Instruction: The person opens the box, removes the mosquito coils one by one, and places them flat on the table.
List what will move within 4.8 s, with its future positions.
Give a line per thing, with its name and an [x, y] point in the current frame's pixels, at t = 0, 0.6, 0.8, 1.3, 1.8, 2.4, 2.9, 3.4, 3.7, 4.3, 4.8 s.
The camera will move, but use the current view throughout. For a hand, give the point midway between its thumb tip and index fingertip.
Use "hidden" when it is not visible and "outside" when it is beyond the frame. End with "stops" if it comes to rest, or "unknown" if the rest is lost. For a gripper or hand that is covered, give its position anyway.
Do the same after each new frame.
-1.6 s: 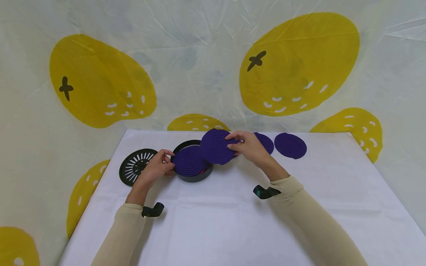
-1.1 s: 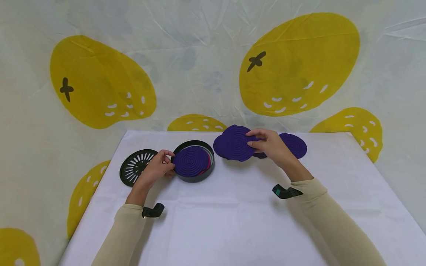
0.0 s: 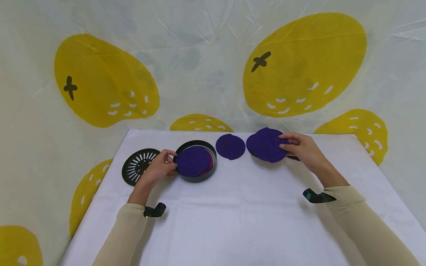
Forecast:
purple spiral mosquito coil: [271, 145] [285, 145] [289, 144] [300, 144] [311, 144] [320, 144] [328, 144] stops
right hand: [285, 142] [301, 142] [305, 141] [316, 140] [325, 140] [335, 140] [344, 140] [349, 143] [350, 144] [342, 142] [322, 138]

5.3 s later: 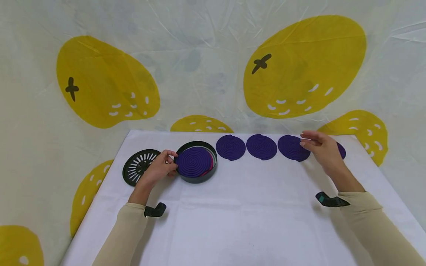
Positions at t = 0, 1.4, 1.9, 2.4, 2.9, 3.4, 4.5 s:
right hand: [306, 138] [261, 143] [248, 144] [234, 147] [223, 152] [213, 155] [197, 159]

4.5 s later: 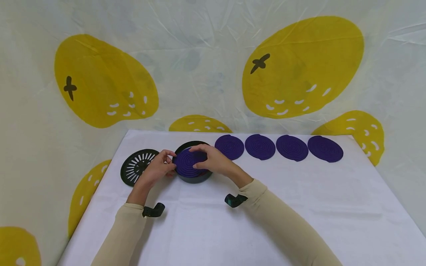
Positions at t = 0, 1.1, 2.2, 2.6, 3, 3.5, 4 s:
purple spiral mosquito coil: [192, 163] [192, 161] [193, 160] [196, 157] [201, 152] [205, 150] [212, 151]
right hand: [195, 159] [198, 158] [205, 153] [211, 153] [214, 151] [219, 151] [226, 151]

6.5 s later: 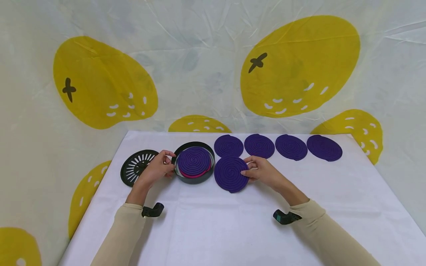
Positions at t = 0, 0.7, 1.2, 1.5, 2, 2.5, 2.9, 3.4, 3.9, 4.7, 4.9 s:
right hand: [247, 169] [247, 170] [247, 172] [247, 171] [249, 170] [247, 164] [239, 161] [231, 160] [224, 157] [212, 154] [209, 154]

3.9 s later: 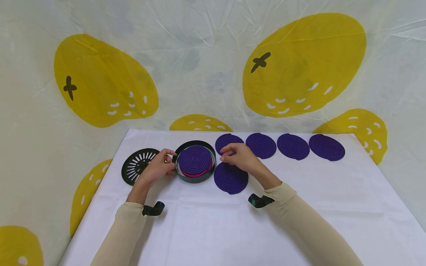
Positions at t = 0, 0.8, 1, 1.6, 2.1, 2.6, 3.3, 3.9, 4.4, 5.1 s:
right hand: [225, 156] [213, 154] [210, 153] [203, 155] [197, 156] [193, 156] [198, 155] [200, 153] [202, 152] [205, 152]

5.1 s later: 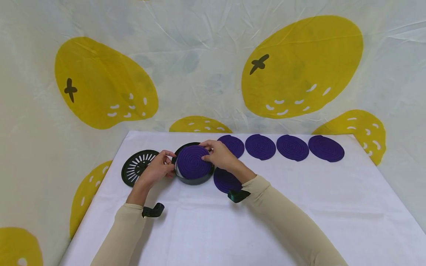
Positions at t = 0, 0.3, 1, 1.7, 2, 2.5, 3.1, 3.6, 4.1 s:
purple spiral mosquito coil: [194, 162] [195, 160] [199, 157] [203, 156] [205, 155] [213, 154] [224, 155] [233, 159] [240, 162]
right hand: [204, 153] [206, 151] [209, 150] [214, 151] [217, 150] [225, 150] [237, 152] [245, 154] [252, 157]

